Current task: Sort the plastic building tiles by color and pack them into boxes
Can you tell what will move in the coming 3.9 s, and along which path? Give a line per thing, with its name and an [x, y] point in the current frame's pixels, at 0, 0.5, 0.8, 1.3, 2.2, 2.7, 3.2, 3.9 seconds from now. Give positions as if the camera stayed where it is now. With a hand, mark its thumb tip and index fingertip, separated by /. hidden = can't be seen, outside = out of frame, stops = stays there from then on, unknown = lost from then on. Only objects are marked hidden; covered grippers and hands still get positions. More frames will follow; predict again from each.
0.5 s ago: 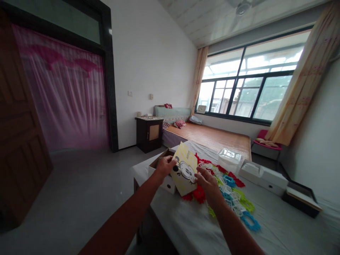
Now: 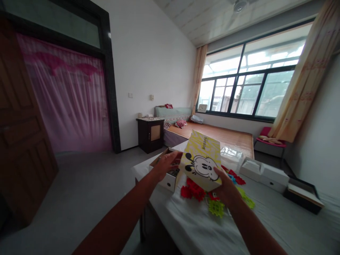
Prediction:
yellow cartoon box lid: [202, 161] [280, 190] [294, 193] [303, 196] [300, 197] [295, 196] [321, 194] [277, 195]
white cardboard box base: [167, 171] [191, 159] [200, 155] [223, 151] [222, 145] [223, 140] [237, 160] [236, 188]
right hand: [217, 168]/[212, 163] [292, 205]/[281, 198] [299, 209]/[286, 200] [301, 209]/[285, 200] [297, 208]/[281, 199] [296, 209]/[280, 199] [323, 212]/[299, 199] [295, 209]/[273, 204]

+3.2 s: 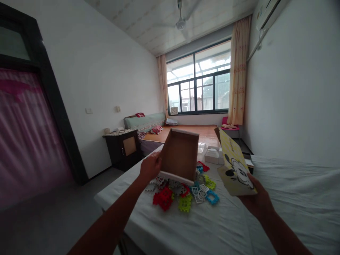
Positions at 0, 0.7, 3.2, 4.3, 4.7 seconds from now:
yellow cartoon box lid: [234, 164] [213, 175] hidden [258, 159] [258, 159]
white cardboard box base: [179, 157] [190, 180] hidden [261, 172] [261, 172]
pile of colorful plastic building tiles: [182, 190] [182, 190] [182, 190] [176, 178] [173, 182]
left hand: [160, 158]/[162, 150] [176, 173]/[179, 165] [220, 207]/[229, 207] [189, 216]/[191, 208] [169, 177]/[173, 175]
right hand: [246, 175]/[237, 170] [230, 180]/[221, 181] unknown

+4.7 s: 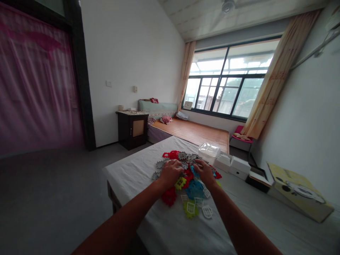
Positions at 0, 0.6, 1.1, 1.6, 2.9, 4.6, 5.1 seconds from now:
pile of colorful plastic building tiles: [184, 180] [183, 180] [184, 182] [187, 183] [191, 190] [223, 201] [219, 198]
left hand: [181, 173]/[184, 172] [163, 157]/[164, 160] [158, 153]/[160, 157] [168, 158]/[171, 161] [181, 156]/[181, 159] [193, 150]/[192, 152] [196, 157]/[195, 157]
right hand: [196, 165]/[195, 161] [202, 175]/[202, 167] [220, 181]/[218, 177] [219, 182]/[217, 178] [221, 175]/[217, 175] [264, 209]/[261, 201] [257, 210]/[253, 204]

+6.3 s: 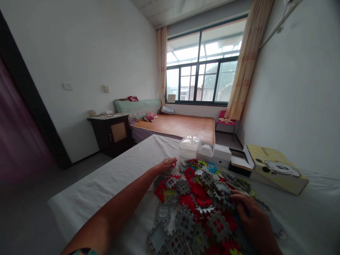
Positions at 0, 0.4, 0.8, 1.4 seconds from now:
pile of colorful plastic building tiles: [200, 207] [200, 213] [215, 223] [214, 226]
left hand: [177, 159]/[177, 161] [160, 172]/[161, 172] [190, 173]/[194, 174] outside/[178, 225]

